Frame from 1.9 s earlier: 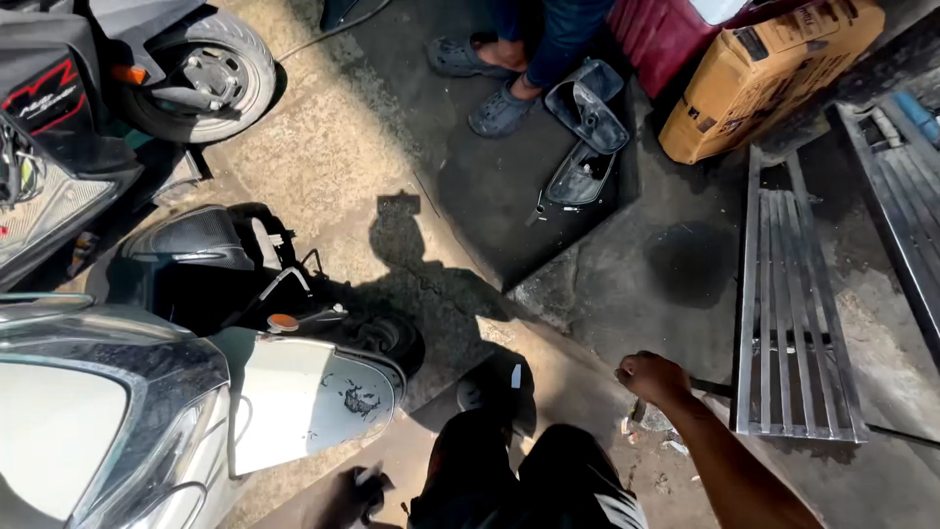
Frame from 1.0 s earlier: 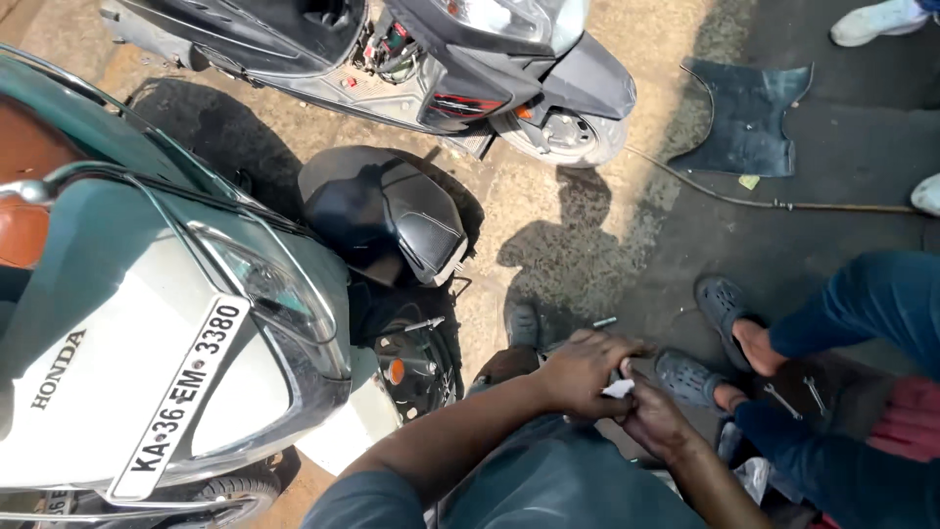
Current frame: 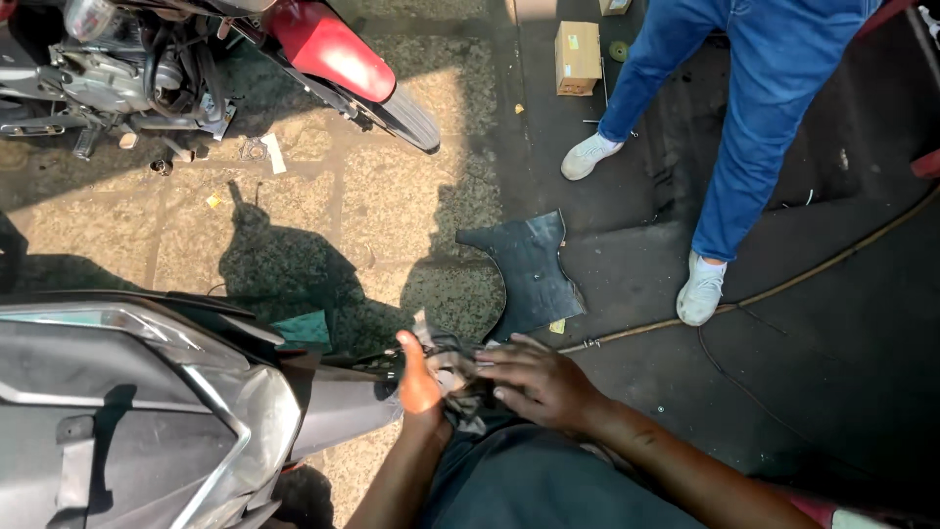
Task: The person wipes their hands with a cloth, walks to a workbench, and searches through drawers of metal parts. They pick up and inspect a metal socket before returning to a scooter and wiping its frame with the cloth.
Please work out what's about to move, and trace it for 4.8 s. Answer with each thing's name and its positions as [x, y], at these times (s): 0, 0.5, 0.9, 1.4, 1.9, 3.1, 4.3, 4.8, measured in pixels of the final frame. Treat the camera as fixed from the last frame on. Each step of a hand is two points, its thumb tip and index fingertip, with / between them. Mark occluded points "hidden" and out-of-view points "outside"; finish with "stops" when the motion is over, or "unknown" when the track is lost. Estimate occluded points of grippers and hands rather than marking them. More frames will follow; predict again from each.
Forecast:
grey cloth rag: [458, 382] [470, 111] outside outside outside outside outside outside
left hand: [404, 335]/[452, 333] [461, 65]/[458, 50] outside outside outside outside outside outside
right hand: [498, 396]/[482, 370] [463, 166]/[458, 165] outside outside outside outside outside outside

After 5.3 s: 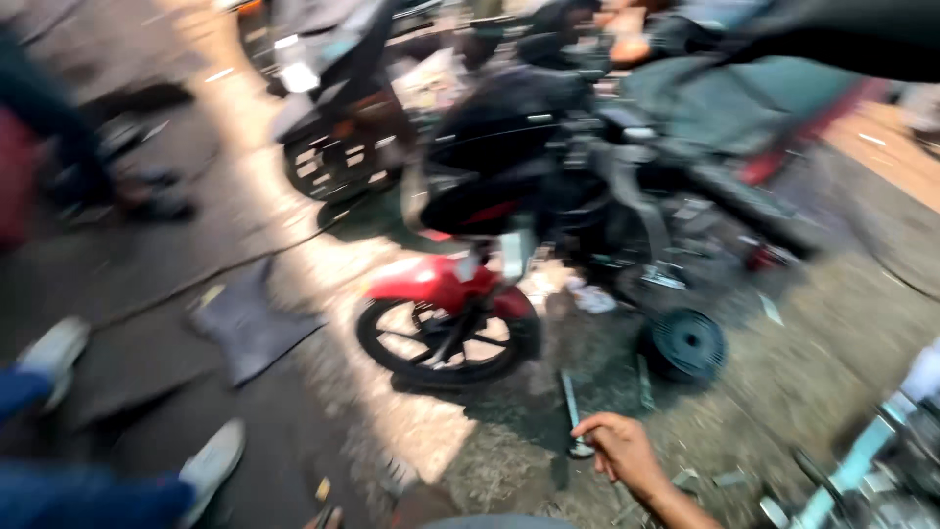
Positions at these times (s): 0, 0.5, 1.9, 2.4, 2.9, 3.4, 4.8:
grey cloth rag: [363, 470] outside outside outside outside outside outside
left hand: [340, 509]/[334, 511] outside outside outside outside outside unknown
right hand: [592, 428]/[577, 432] [334, 341]/[318, 333] [62, 177]/[62, 178] outside outside outside outside

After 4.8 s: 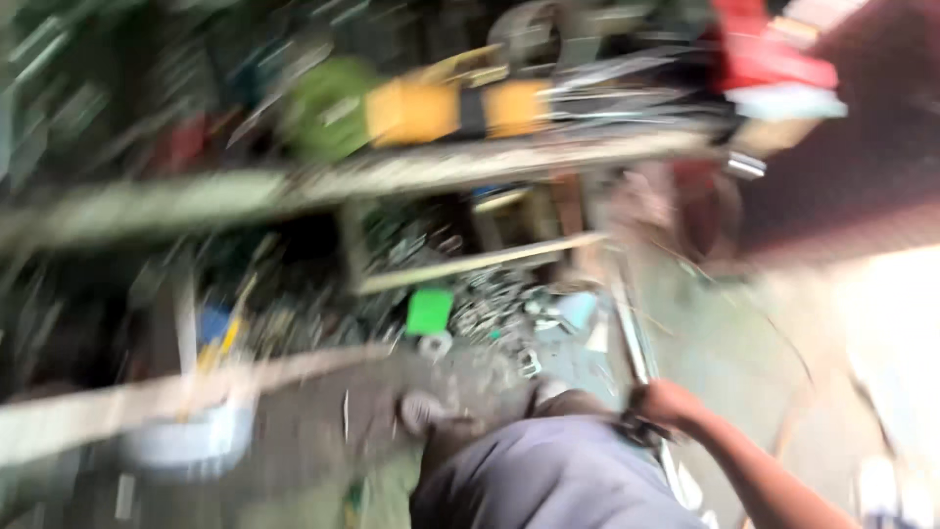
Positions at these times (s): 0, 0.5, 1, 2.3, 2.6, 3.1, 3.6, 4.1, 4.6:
grey cloth rag: [640, 426] outside [641, 415] [143, 191] [149, 183] [155, 164] [153, 148] [337, 349] [316, 368]
silver metal socket: hidden hidden hidden hidden [416, 244] [445, 264] [440, 306] [392, 342] [382, 363]
right hand: [630, 423]/[635, 413] [679, 517]/[675, 512] [645, 407]/[645, 398] [431, 244]/[428, 246] [428, 236]/[419, 237] [462, 258]/[446, 248] [476, 309]/[440, 296] [419, 385]/[415, 326] [403, 393]/[401, 335]

